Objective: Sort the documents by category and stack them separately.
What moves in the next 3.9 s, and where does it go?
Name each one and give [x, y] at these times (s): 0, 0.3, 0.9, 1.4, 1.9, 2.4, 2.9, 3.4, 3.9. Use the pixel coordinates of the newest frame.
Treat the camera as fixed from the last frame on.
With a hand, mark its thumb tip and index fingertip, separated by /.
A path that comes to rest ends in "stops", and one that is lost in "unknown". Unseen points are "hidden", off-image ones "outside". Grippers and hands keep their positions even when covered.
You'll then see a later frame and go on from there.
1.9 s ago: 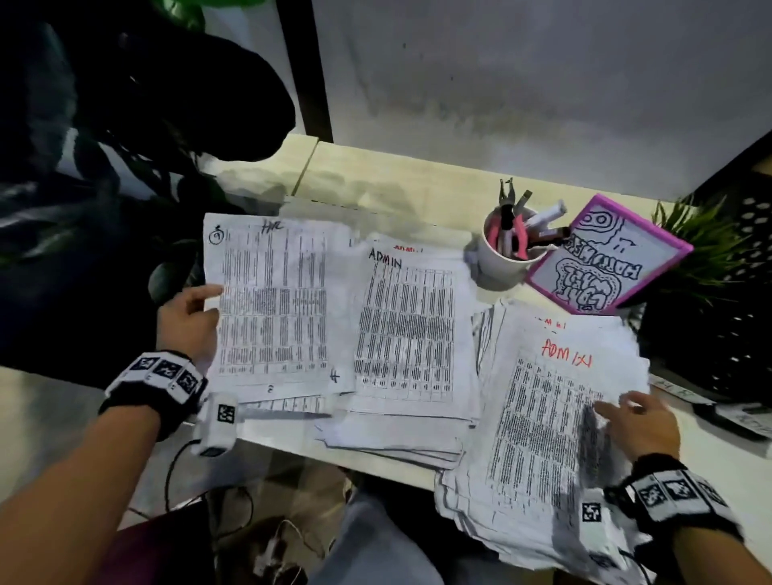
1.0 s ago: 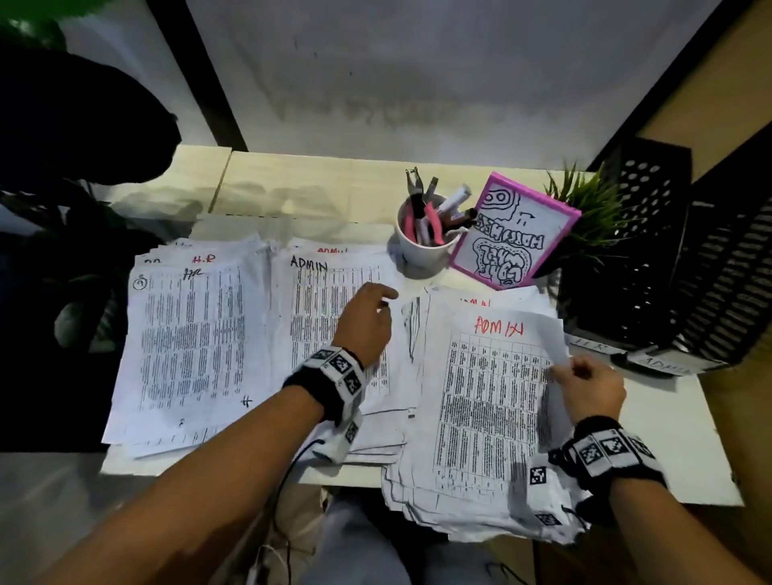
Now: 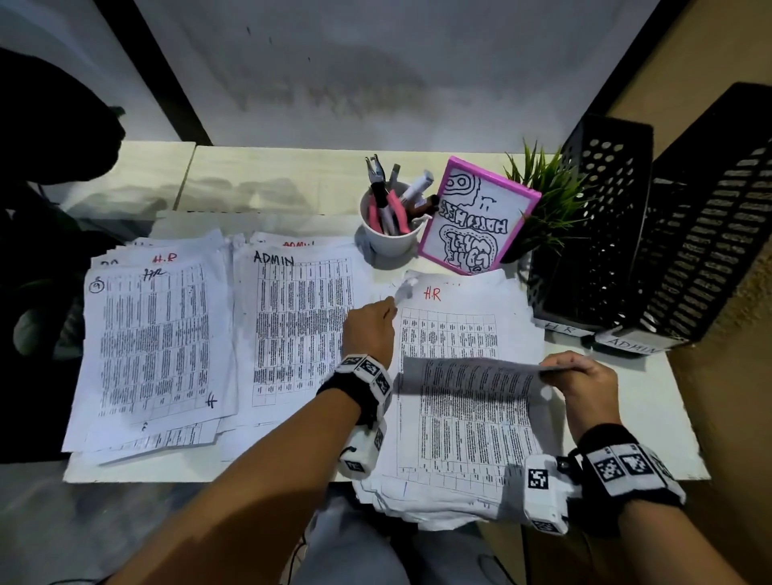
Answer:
sheet marked ADMIN in large red letters: [473, 416] [471, 395] [459, 396] [456, 401] [364, 324] [272, 332] [289, 335] stops
sheet marked HR in red: [456, 344] [426, 293] [435, 294] [442, 287] [254, 334] [144, 351] [131, 355] stops
sheet marked H-R in red: hidden hidden hidden hidden hidden [438, 397] [438, 397] [456, 390] [454, 391]
left hand: [391, 307]/[395, 316] [385, 307]/[388, 291] [379, 303]/[385, 305] [389, 297]/[385, 298] [213, 297]/[187, 302] [72, 335]/[76, 304] [185, 313]/[189, 291] [402, 323]/[395, 304] [400, 314]/[400, 303]
right hand: [543, 380]/[541, 365] [534, 344]/[542, 337] [539, 365]/[542, 355] [519, 347]/[519, 331] [439, 269]/[440, 254] [355, 295]/[357, 270] [454, 296]/[466, 287] [524, 356]/[535, 347] [535, 358]/[538, 343]

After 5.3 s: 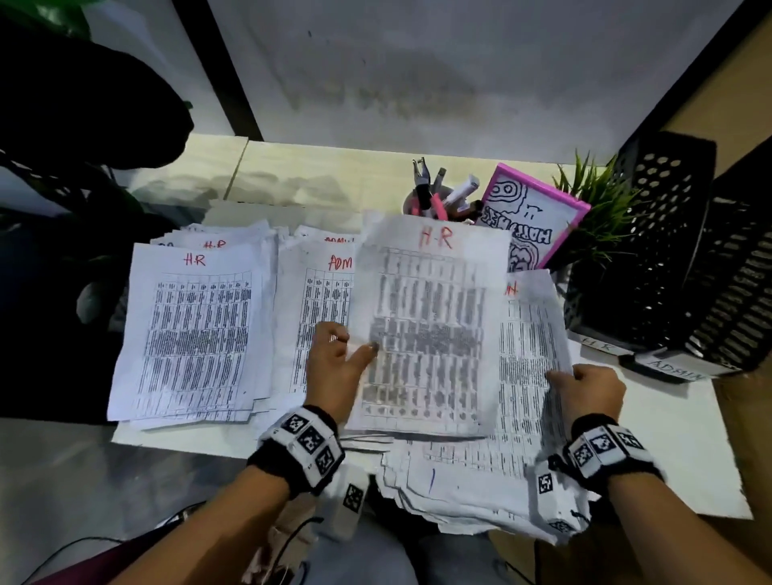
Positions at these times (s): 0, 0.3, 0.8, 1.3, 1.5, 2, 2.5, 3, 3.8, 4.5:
sheet marked H-R in red: [428, 328] [269, 307] [203, 321] [198, 327] stops
sheet marked ADMIN in red: [528, 368] [503, 367] [508, 343] [472, 316] [426, 323] [318, 342] [336, 338] [336, 338] hidden hidden
sheet marked ADMIN in red: hidden hidden hidden hidden hidden [484, 389] [509, 376] [482, 346] [328, 344] [328, 344]
sheet marked HR in red: hidden hidden hidden hidden hidden hidden hidden hidden [477, 402] [493, 394]
left hand: [377, 346]/[349, 341] [210, 323]/[197, 323] [148, 352]/[166, 341] [395, 320]/[369, 306] [380, 326]/[358, 319] [271, 336]/[275, 320] [336, 317]/[336, 295] [433, 321]/[428, 316] [293, 316]/[263, 292] [439, 349]/[426, 341]
right hand: [552, 373]/[564, 391] [554, 369]/[564, 364] [569, 355]/[570, 347] [535, 338]/[536, 329] [516, 341]/[515, 338] [535, 374]/[561, 377] [573, 361]/[578, 355] [585, 356]/[577, 354] [556, 369]/[567, 365] [581, 360]/[578, 356]

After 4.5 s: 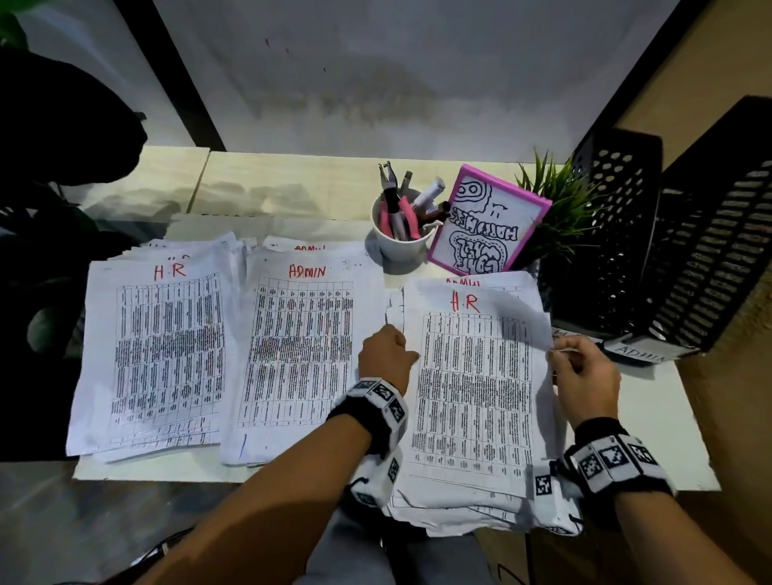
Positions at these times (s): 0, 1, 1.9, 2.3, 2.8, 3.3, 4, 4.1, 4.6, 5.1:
sheet marked HR in red: [473, 392] [490, 365] [184, 336] [168, 365] stops
sheet marked H-R in red: hidden [463, 288] [246, 274] [171, 270] [179, 269] stops
sheet marked ADMIN in red: hidden hidden [471, 380] [471, 380] [467, 383] [491, 400] [496, 419] [493, 418] [510, 364] [300, 321]
sheet marked ADMIN in black: hidden hidden hidden hidden hidden [468, 321] [485, 329] [492, 325] [476, 475] [318, 427]
left hand: [417, 351]/[404, 345] [408, 361]/[398, 364] [117, 307]/[107, 308] [114, 325]/[111, 322] [286, 276]/[287, 264] [393, 323]/[399, 313] [426, 321]/[432, 322] [430, 327]/[435, 331] [453, 355]/[417, 345] [257, 323]/[252, 314]
right hand: [554, 352]/[551, 348] [565, 336]/[572, 329] [507, 361]/[528, 369] [501, 369]/[532, 381] [531, 351]/[536, 349] [563, 370]/[557, 357] [555, 385]/[552, 363] [554, 380]/[553, 363] [562, 353]/[573, 319] [510, 361]/[541, 360]

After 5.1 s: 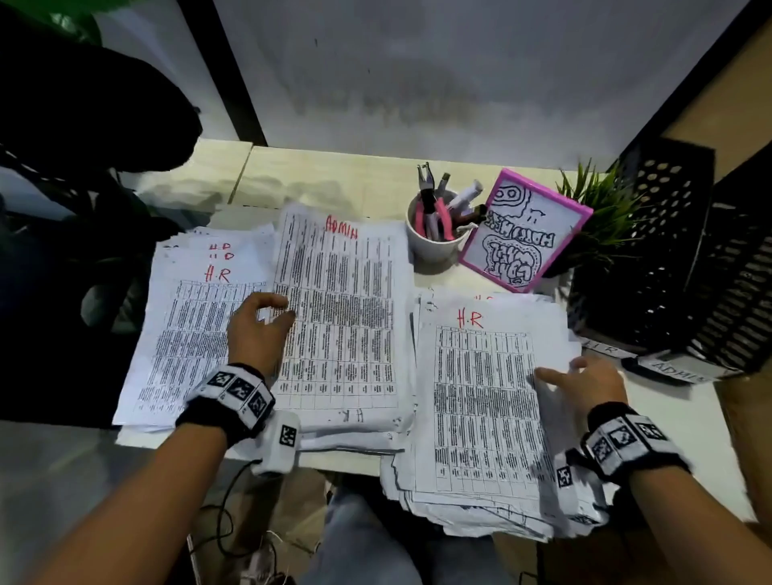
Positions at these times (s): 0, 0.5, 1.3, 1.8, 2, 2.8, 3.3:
sheet marked ADMIN in red: [338, 311] [343, 326] stops
sheet marked H-R in large red letters: [485, 404] [499, 399] [511, 400] [496, 419] [497, 418] [507, 395] [401, 316]
sheet marked H-R in small red letters: hidden hidden [500, 338] [496, 353] [510, 352] [525, 298] [391, 433]
left hand: [292, 312]/[289, 302] [313, 326]/[315, 308] [463, 367]/[466, 357] [439, 375]/[448, 373] [449, 367]/[452, 358] [461, 360]/[459, 339] [339, 301]/[322, 295]
right hand: [538, 368]/[569, 370] [557, 376]/[562, 379] [597, 398]/[581, 381] [540, 364]/[569, 372] [557, 360]/[554, 359] [633, 362]/[575, 353] [522, 339]/[520, 338]

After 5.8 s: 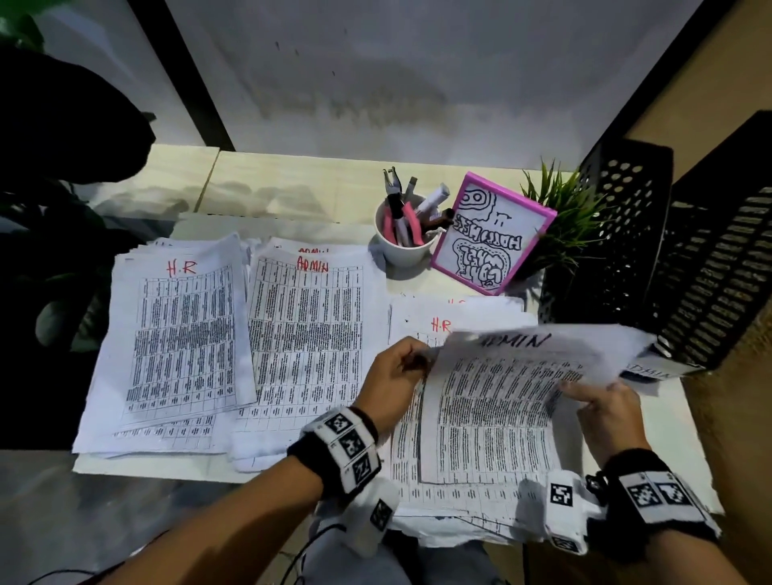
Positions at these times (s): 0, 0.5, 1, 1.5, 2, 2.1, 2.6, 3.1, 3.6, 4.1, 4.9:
sheet marked ADMIN in bold black letters: [507, 404] [491, 365] [315, 317] [306, 335] stops
sheet marked H-R in red: [428, 332] [428, 332] [428, 332] [453, 414] [495, 412] [507, 425] [510, 433] [510, 423] [487, 416] [351, 332] [183, 343]
sheet marked H-R with red writing at both ends: hidden hidden hidden hidden [472, 360] [472, 360] [472, 360] [462, 362] [440, 321] [297, 470] [198, 424]
left hand: [425, 372]/[440, 365] [434, 372]/[413, 341] [268, 323]/[250, 311] [276, 334]/[279, 308] [389, 325]/[394, 316] [407, 333]/[396, 322] [416, 353]/[397, 330] [433, 355]/[423, 350] [447, 337]/[452, 345] [311, 315]/[274, 301] [132, 345]/[107, 331]
right hand: [557, 381]/[562, 376] [548, 353]/[556, 338] [501, 379]/[535, 390] [506, 385]/[540, 377] [566, 398]/[560, 387] [582, 411]/[581, 399] [584, 412]/[580, 406] [562, 413]/[563, 404] [546, 371]/[550, 365] [484, 316]/[499, 306] [513, 382]/[543, 377]

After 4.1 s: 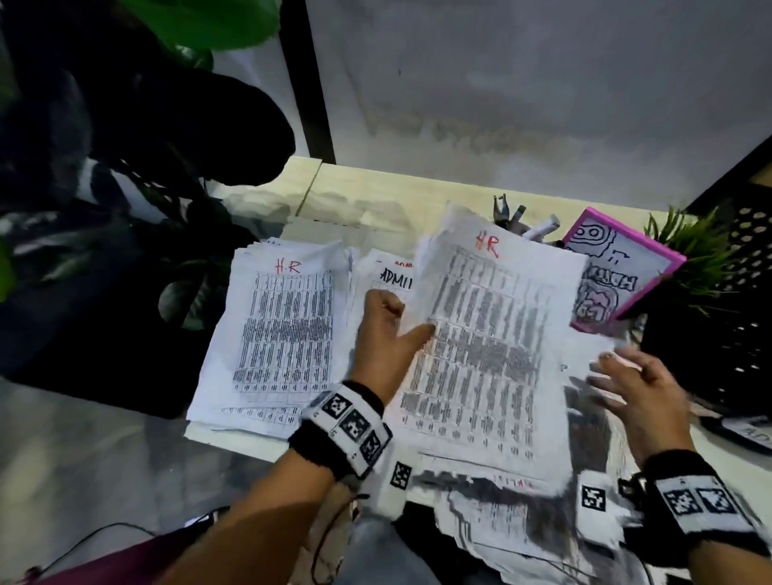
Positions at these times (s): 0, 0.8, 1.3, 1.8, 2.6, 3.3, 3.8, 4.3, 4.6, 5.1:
sheet marked H-R in red: [482, 352] [283, 336] [287, 333] [287, 333] [287, 333] hidden hidden hidden hidden hidden
sheet marked H-R with red writing at both ends: [495, 480] [296, 414] [301, 413] [308, 412] [308, 412] hidden hidden hidden hidden hidden
sheet marked HR in both red and black: hidden [556, 452] [575, 440] [601, 479] [604, 426] [291, 325] [287, 343] stops
sheet marked ADMIN in small black letters: hidden hidden [551, 413] [551, 413] [551, 413] [551, 413] [553, 434] [592, 441] [623, 478] [649, 503]
left hand: [429, 329]/[401, 311] [243, 331]/[222, 315] [455, 328]/[468, 295] [507, 364]/[499, 350] [537, 362]/[531, 359] [240, 298]/[233, 298] [275, 305]/[273, 286] [485, 346]/[497, 340] [518, 369]/[489, 346] [528, 389]/[489, 350]
right hand: [598, 355]/[612, 347] [608, 428]/[642, 428] [663, 426]/[660, 418] [682, 477]/[677, 468] [685, 377]/[694, 356] [590, 428]/[646, 433] [630, 417]/[643, 419] [677, 442]/[681, 432] [688, 456]/[680, 459] [698, 469]/[680, 470]

